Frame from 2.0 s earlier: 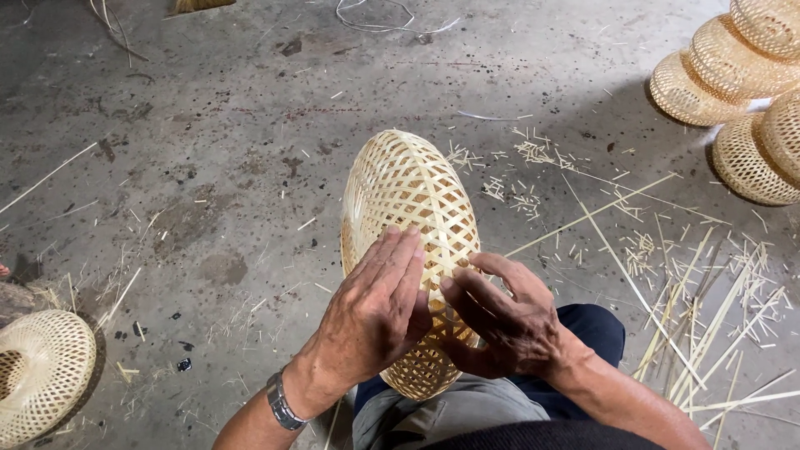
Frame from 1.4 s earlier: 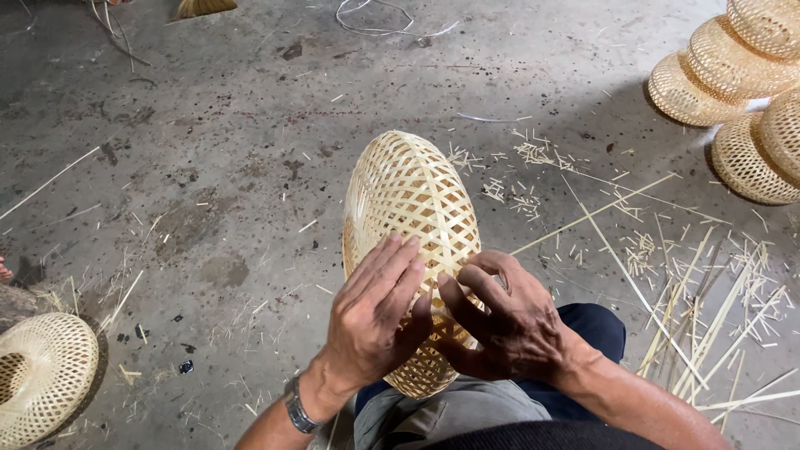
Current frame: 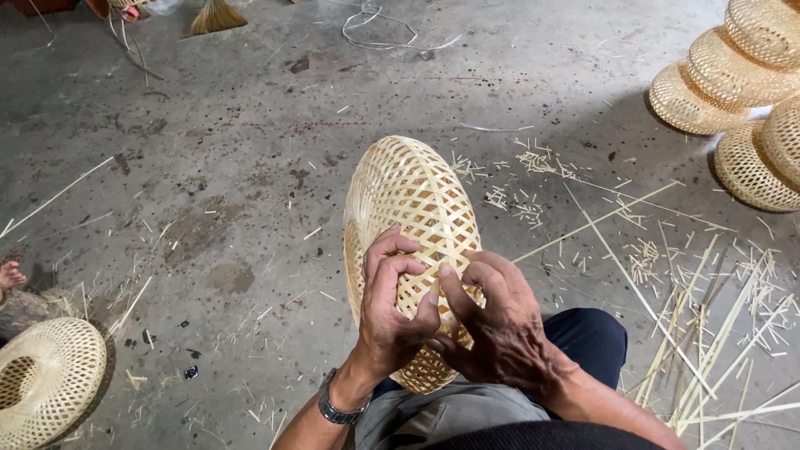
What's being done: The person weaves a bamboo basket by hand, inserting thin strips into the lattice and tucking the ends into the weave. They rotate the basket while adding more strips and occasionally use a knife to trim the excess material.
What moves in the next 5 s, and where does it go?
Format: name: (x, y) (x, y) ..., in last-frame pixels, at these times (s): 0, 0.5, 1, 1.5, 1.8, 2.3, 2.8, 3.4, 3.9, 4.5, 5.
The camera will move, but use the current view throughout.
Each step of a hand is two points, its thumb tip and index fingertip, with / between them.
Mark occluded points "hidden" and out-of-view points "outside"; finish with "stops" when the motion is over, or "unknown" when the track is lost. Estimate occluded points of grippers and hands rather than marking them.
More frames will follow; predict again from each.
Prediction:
round woven bamboo basket: (411, 256) (412, 262) (409, 266) (421, 293) (420, 292) (400, 276) (394, 271) (383, 268) stops
thin bamboo strip: hidden hidden hidden hidden hidden hidden (504, 390) (452, 369) (466, 373) (479, 387) (478, 388)
left hand: (429, 297)/(418, 271) (416, 301)/(405, 282) (416, 299)/(403, 290) (396, 278)/(381, 272) (395, 268)/(391, 235) (387, 247)/(389, 212) (373, 225)/(368, 199) (358, 218)/(356, 192) (367, 234)/(355, 192) (363, 228)/(364, 194) (361, 225)/(363, 200)
right hand: (436, 333)/(443, 272) (450, 325)/(439, 279) (446, 303)/(447, 292) (423, 331)/(431, 283) (418, 324)/(432, 276) (402, 306)/(421, 256) (388, 288)/(403, 238) (415, 302)/(421, 295) (411, 317)/(418, 318) (419, 306)/(412, 318) (412, 311)/(415, 319)

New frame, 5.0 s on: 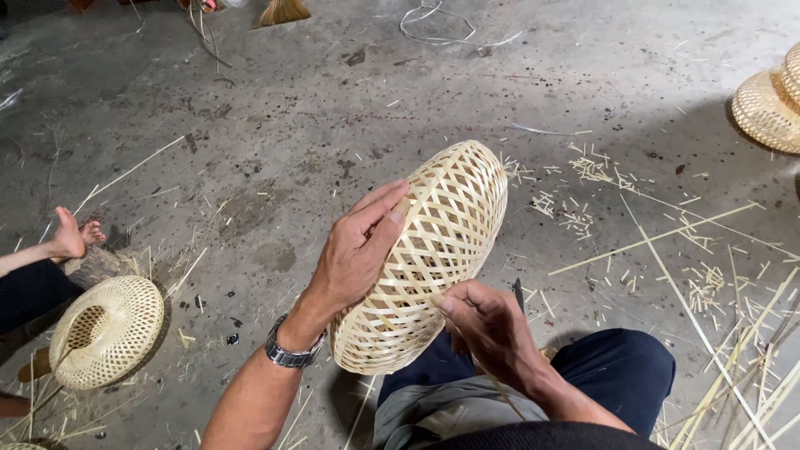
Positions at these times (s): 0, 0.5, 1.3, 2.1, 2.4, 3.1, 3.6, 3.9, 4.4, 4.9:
round woven bamboo basket: (419, 257) (421, 256) (431, 261) (416, 193) (410, 200) (426, 266) (424, 267) (426, 266) (434, 265) (434, 265)
thin bamboo strip: (500, 391) (505, 386) (525, 404) (525, 300) (514, 310) (492, 331) (478, 343) (474, 373) hidden hidden
left hand: (398, 212)/(403, 188) (412, 216)/(412, 183) (392, 219)/(413, 204) (412, 235)/(363, 180) (400, 232)/(353, 183) (382, 222)/(401, 208) (412, 228)/(426, 198) (420, 224)/(432, 189) (433, 235)/(436, 193) (431, 229)/(436, 194)
right hand: (442, 304)/(443, 313) (447, 299)/(428, 264) (461, 294)/(469, 275) (490, 262)/(497, 254) (479, 264)/(493, 249) (460, 321)/(476, 314) (452, 333)/(436, 320) (454, 321)/(457, 325) stops

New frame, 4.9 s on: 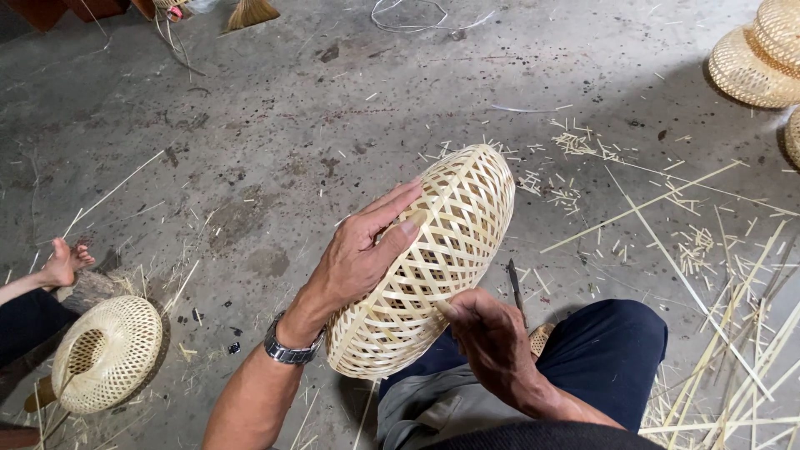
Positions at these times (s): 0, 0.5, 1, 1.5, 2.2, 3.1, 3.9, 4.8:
round woven bamboo basket: (421, 261) (421, 260) (422, 197) (418, 186) (410, 175) (422, 180) (384, 126) (310, 111)
thin bamboo strip: hidden hidden (527, 277) (519, 256) (508, 228) (584, 237) (612, 237) (720, 198)
left hand: (414, 226)/(418, 190) (378, 195)/(411, 217) (407, 212)/(395, 178) (419, 227)/(396, 178) (391, 215)/(368, 176) (354, 213)/(372, 178) (401, 239)/(342, 169) (316, 233)/(311, 188)
right hand: (448, 313)/(448, 319) (464, 298)/(461, 307) (516, 276)/(525, 261) (500, 276)/(504, 248) (514, 253)/(526, 228) (505, 258)/(500, 230) (510, 239)/(505, 232) (501, 206)/(501, 169)

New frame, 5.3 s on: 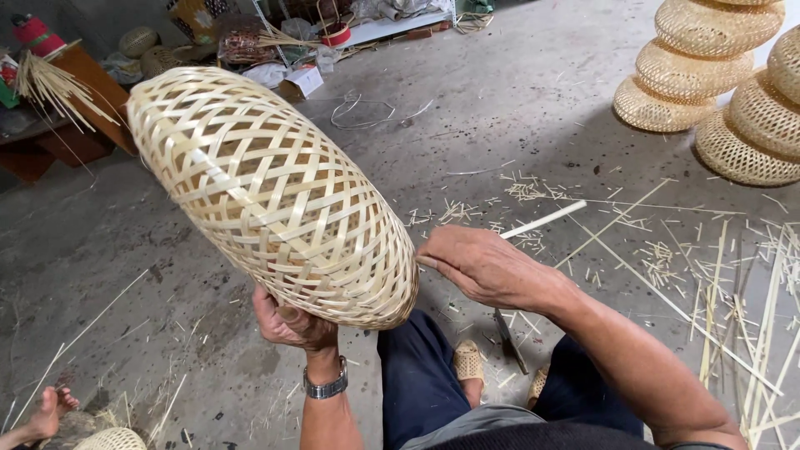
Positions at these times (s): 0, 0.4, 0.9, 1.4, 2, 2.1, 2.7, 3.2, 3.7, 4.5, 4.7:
round woven bamboo basket: (275, 200) (276, 204) (250, 200) (261, 198) (338, 229) (354, 243) (381, 259) (370, 259) (358, 261) (391, 289) (394, 303)
thin bamboo strip: (525, 228) (514, 269) (532, 344) (544, 316) (467, 231) (482, 259) (457, 301) (456, 298) (493, 254) (478, 304) (504, 275)
left hand: (285, 304)/(272, 265) (274, 316)/(267, 265) (270, 322)/(257, 290) (331, 320)/(289, 285) (306, 318)/(312, 270) (359, 288)/(305, 273) (323, 280)/(348, 268) (334, 277)/(345, 267) (341, 281)/(341, 267) (335, 269)/(358, 268) (346, 271)/(368, 278)
right hand: (431, 264)/(421, 255) (427, 275)/(422, 276) (439, 281)/(429, 286) (443, 268)/(440, 267) (468, 237)/(469, 232) (459, 259)/(464, 244) (431, 295)/(429, 281) (427, 289)/(427, 272) (418, 311)/(404, 281) (449, 307)/(449, 266) (425, 327)/(417, 280)

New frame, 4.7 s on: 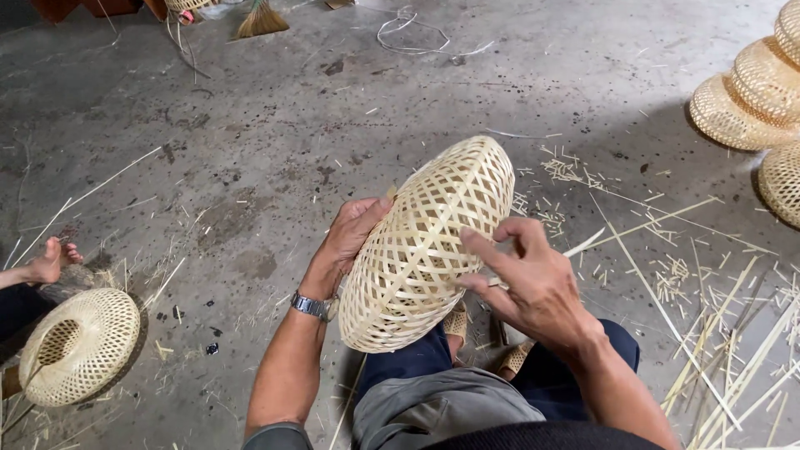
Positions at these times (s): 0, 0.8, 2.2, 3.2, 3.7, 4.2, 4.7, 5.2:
round woven bamboo basket: (426, 245) (431, 248) (435, 195) (423, 195) (424, 232) (436, 250) (437, 233) (426, 228)
thin bamboo strip: (575, 250) (581, 236) (582, 256) (547, 342) (551, 243) (599, 260) (518, 242) (482, 260)
left hand: (386, 198)/(405, 212) (392, 220)/(412, 227) (398, 225)/(396, 198) (374, 208)/(376, 192) (369, 213)/(386, 208) (386, 219)/(388, 200) (422, 261)/(405, 197) (405, 223)/(388, 176)
right hand: (466, 280)/(472, 229) (450, 300)/(452, 223) (462, 308)/(477, 256) (541, 264)/(529, 256) (558, 236)/(555, 214) (470, 282)/(477, 201) (504, 237)/(508, 197) (485, 263)/(483, 256)

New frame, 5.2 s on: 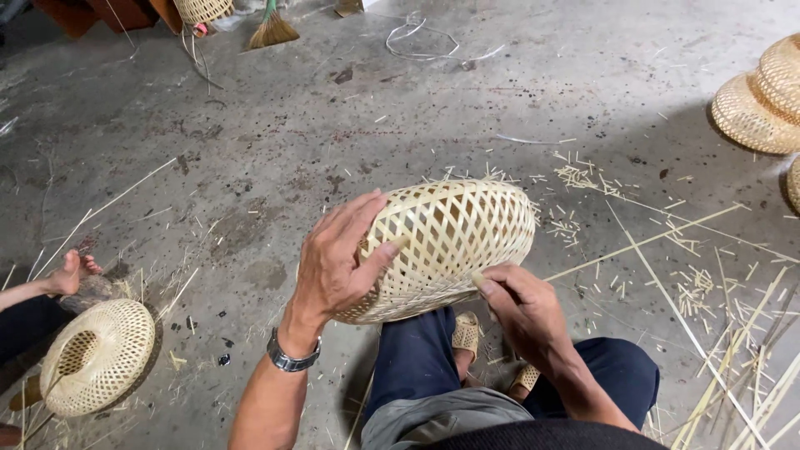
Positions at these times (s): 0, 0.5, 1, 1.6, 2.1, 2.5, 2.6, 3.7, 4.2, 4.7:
round woven bamboo basket: (419, 251) (408, 255) (409, 258) (415, 259) (417, 263) (418, 261) (418, 262) (421, 269) stops
thin bamboo strip: (480, 281) (460, 289) (535, 396) (532, 395) (530, 394) (528, 404) (526, 403) (532, 402) (527, 406) (533, 410)
left hand: (397, 246)/(380, 198) (406, 253)/(390, 200) (403, 240)/(390, 208) (417, 249)/(406, 215) (420, 256)/(412, 220) (409, 251)/(414, 217) (409, 250)/(414, 216) (411, 295)/(421, 266) (412, 294)/(421, 265) (414, 289)/(418, 258)
right hand: (483, 285)/(481, 277) (468, 296)/(457, 283) (456, 293)/(448, 295) (450, 285)/(447, 299) (447, 283)/(445, 296) (460, 296)/(458, 309) (460, 294)/(457, 310) (460, 303)/(454, 315) stops

